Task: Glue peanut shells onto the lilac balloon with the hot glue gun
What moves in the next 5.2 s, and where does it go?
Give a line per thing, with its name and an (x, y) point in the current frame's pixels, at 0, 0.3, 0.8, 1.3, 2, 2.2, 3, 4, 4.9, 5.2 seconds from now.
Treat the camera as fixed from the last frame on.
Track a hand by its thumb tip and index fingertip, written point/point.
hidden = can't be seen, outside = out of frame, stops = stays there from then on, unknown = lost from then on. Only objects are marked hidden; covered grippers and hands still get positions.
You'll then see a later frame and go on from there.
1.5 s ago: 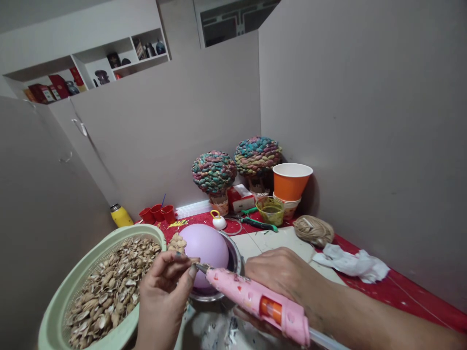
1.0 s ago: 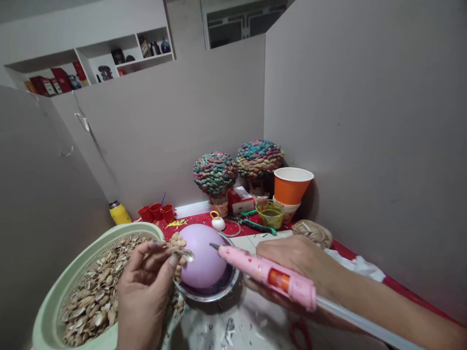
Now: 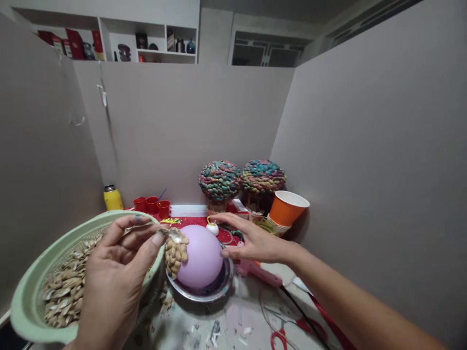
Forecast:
lilac balloon with glued shells: (196, 257) (197, 256) (200, 255) (198, 254) (199, 255) (197, 255) (198, 256) (204, 258) (207, 261) (207, 261)
peanut shell half: (174, 234) (172, 234) (183, 241) hidden hidden hidden hidden (190, 244) (190, 252) (190, 252)
left hand: (164, 230)/(147, 220) (163, 232)/(148, 221) (175, 243)/(162, 235) unknown
right hand: (220, 255)/(211, 219) (201, 272)/(181, 222) (199, 257)/(194, 220) (202, 266)/(200, 220) (206, 268)/(205, 223) (205, 268)/(204, 223) (206, 270)/(206, 223) (208, 268)/(206, 226) (200, 247)/(190, 248) (201, 249)/(191, 248)

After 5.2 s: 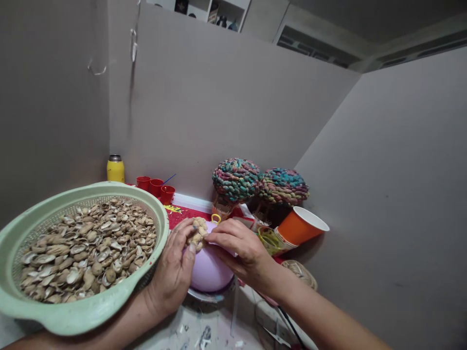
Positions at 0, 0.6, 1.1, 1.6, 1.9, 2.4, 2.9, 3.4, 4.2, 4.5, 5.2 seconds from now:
peanut shell half: (198, 246) (197, 249) (200, 249) (197, 246) (199, 246) (201, 250) (203, 251) (202, 249) (203, 250) (203, 250) (205, 256)
left hand: (191, 243)/(198, 227) (193, 246)/(200, 230) (194, 246)/(202, 231) (193, 246)/(202, 233) (193, 249)/(205, 235) (195, 251)/(203, 234) (197, 257)/(202, 235) (195, 254)/(202, 235) (197, 254)/(208, 236) stops
right hand: (214, 247)/(202, 243) (209, 251)/(200, 253) (216, 249)/(206, 244) (209, 257)/(197, 255) (209, 257)/(199, 255) (224, 252)/(216, 242) (212, 251)/(212, 219) (211, 250)/(209, 218) (217, 258)/(205, 260) (214, 257)/(202, 259) (215, 258)/(214, 226)

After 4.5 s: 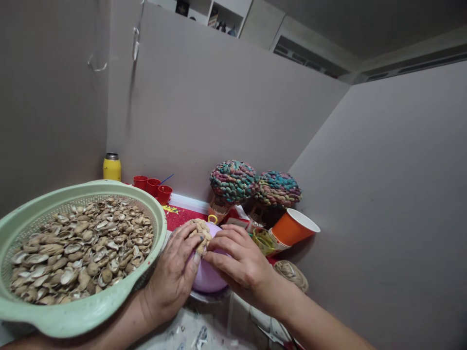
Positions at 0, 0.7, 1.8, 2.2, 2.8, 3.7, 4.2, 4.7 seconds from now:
left hand: (196, 253)/(206, 237) (194, 256)/(206, 238) (194, 255)/(177, 219) (195, 254)/(180, 217) (192, 252)/(179, 218) (200, 263)/(186, 217) (197, 268)/(179, 221) (197, 274)/(178, 223)
right hand: (213, 256)/(201, 259) (214, 257)/(214, 226) (221, 238)/(216, 216) (226, 242)/(219, 219) (229, 257)/(226, 228) (220, 273)/(230, 230) (218, 286)/(229, 235) (220, 296)/(234, 232)

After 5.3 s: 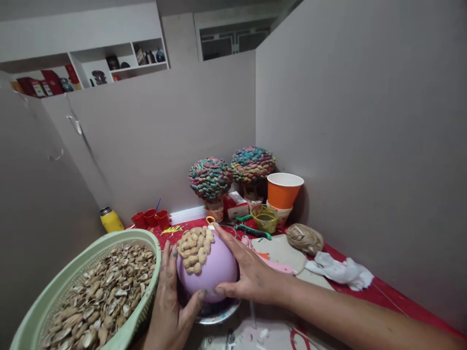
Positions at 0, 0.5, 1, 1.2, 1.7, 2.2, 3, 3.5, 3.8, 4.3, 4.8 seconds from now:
pink hot glue gun: (263, 262) (263, 262) (263, 262) (263, 262) (263, 262) (263, 262) (253, 261) (268, 251) (307, 229) (240, 223) (244, 229)
lilac balloon with glued shells: (207, 265) (206, 270) (204, 277) (205, 277) (203, 275) (202, 272) (204, 271) (205, 276) (205, 275) (205, 276) (204, 271)
left hand: (192, 286)/(173, 252) (201, 294)/(174, 259) (193, 289)/(172, 259) (197, 290)/(173, 259) (189, 286)/(170, 258) (193, 282)/(170, 256) (192, 283)/(169, 255) (195, 287)/(172, 259) (196, 287)/(172, 258) (199, 291)/(173, 256) (195, 290)/(182, 252)
right hand: (217, 294)/(214, 227) (212, 302)/(216, 236) (224, 299)/(224, 244) (226, 296)/(224, 245) (227, 291)/(221, 248) (229, 245)/(223, 229) (263, 269)/(256, 262) (274, 253)/(273, 241) (279, 246)/(277, 240) (224, 234)/(221, 236) (227, 237)/(222, 238)

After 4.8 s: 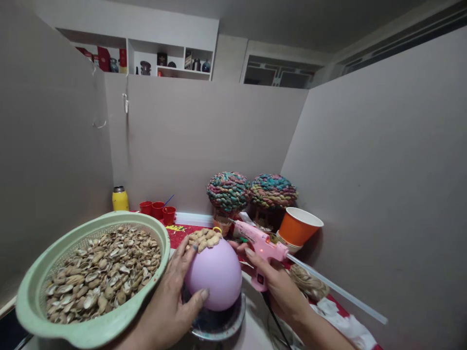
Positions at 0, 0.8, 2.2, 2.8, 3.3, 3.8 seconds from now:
pink hot glue gun: (261, 245) (262, 252) (256, 251) stops
left hand: (199, 287)/(194, 246) (192, 297)/(186, 244) (200, 303)/(194, 262) (199, 301)/(192, 261) stops
right hand: (247, 247)/(237, 247) (245, 254)/(237, 251) (242, 280)/(231, 255) (243, 280)/(232, 256) (245, 279)/(231, 256) (241, 272)/(230, 256)

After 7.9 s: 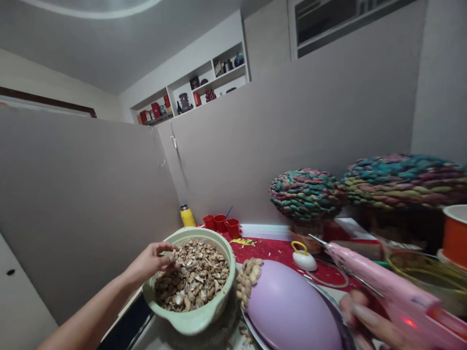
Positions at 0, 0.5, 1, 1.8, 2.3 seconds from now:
pink hot glue gun: hidden (450, 326) outside outside hidden
peanut shell half: (175, 256) (160, 303) (142, 348) outside outside
left hand: (178, 252)/(180, 251) (164, 304)/(166, 292) outside/(150, 342) outside outside/(280, 333)

